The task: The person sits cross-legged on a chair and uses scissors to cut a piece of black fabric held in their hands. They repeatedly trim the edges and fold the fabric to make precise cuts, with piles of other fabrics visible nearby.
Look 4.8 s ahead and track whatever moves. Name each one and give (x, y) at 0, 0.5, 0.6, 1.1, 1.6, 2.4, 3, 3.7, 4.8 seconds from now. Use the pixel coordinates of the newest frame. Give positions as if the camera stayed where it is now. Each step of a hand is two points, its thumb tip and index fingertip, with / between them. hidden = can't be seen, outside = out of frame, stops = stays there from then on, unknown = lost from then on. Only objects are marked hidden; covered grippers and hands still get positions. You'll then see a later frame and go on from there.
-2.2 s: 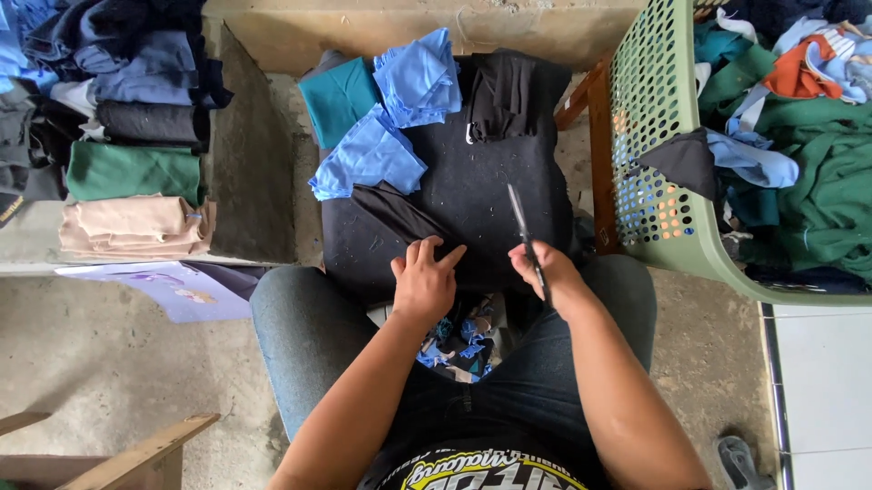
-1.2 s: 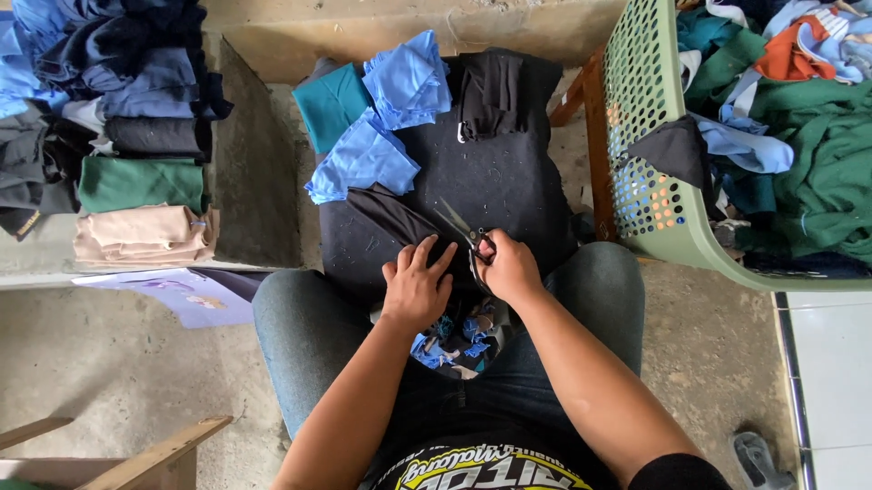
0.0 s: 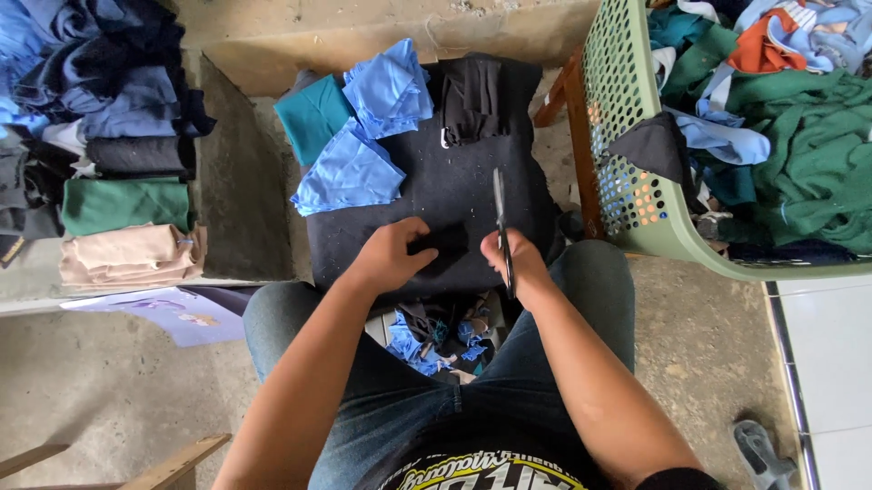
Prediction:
black-handled scissors: (503, 234) (495, 256) (498, 261) (485, 268) (474, 283) (459, 288) (432, 321) (458, 302) (470, 288)
black fabric piece: (436, 245) (439, 285) (435, 287) (424, 287) (420, 285) (415, 290) (382, 298) (407, 308) (420, 294)
left hand: (431, 251)/(428, 236) (426, 293)/(431, 287) (411, 295)/(413, 288) (409, 305)/(407, 295) (411, 300)/(400, 302) (408, 302)/(406, 304) (376, 300)/(376, 295) (401, 301)/(418, 298) (410, 299)/(419, 297)
right hand: (481, 240)/(487, 246) (448, 292)/(458, 262) (442, 314)/(455, 267) (437, 297)/(454, 275) (431, 303)/(448, 287) (427, 320)/(439, 295) (405, 328)/(410, 311) (420, 324)/(423, 304) (452, 314)/(461, 296)

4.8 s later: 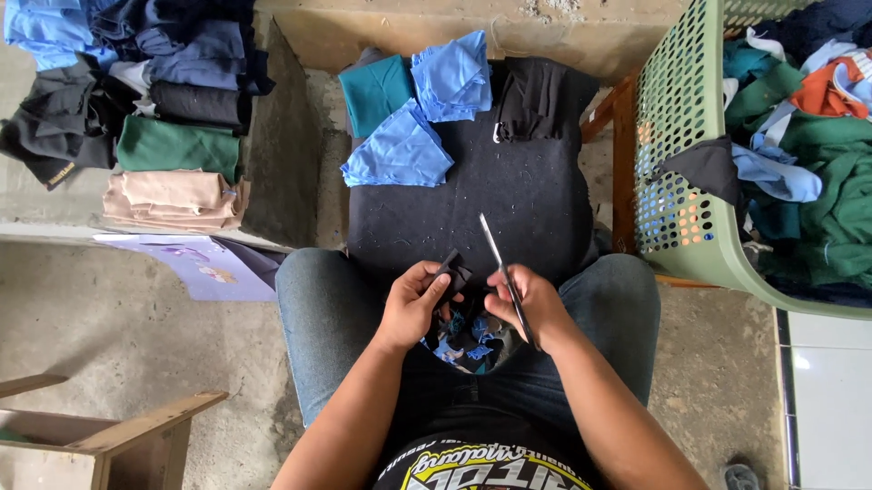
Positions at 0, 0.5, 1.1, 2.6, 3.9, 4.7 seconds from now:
black-handled scissors: (505, 276) (495, 309) (494, 312) (490, 309) (483, 308) (481, 306)
black fabric piece: (452, 276) (464, 280) (464, 279) (459, 278) (463, 289) (469, 289)
left hand: (445, 277)/(454, 278) (457, 280)/(460, 280) (455, 277)/(460, 278) (451, 273)/(461, 280) (452, 276)/(461, 289) (458, 281)/(465, 296)
right hand: (485, 298)/(494, 283) (471, 346)/(488, 323) (472, 343)/(486, 329) (468, 335)/(503, 340) (458, 331)/(496, 337) (455, 332)/(493, 328)

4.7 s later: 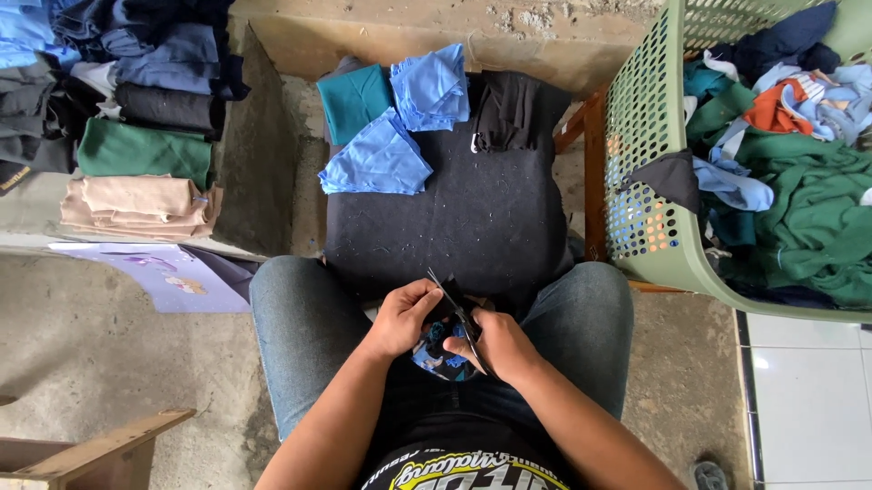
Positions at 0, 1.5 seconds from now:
black-handled scissors: (461, 314) (491, 296)
black fabric piece: (448, 298) (428, 282)
left hand: (437, 290)/(444, 305) (428, 278)/(429, 259)
right hand: (435, 341)/(472, 336) (453, 327)/(468, 310)

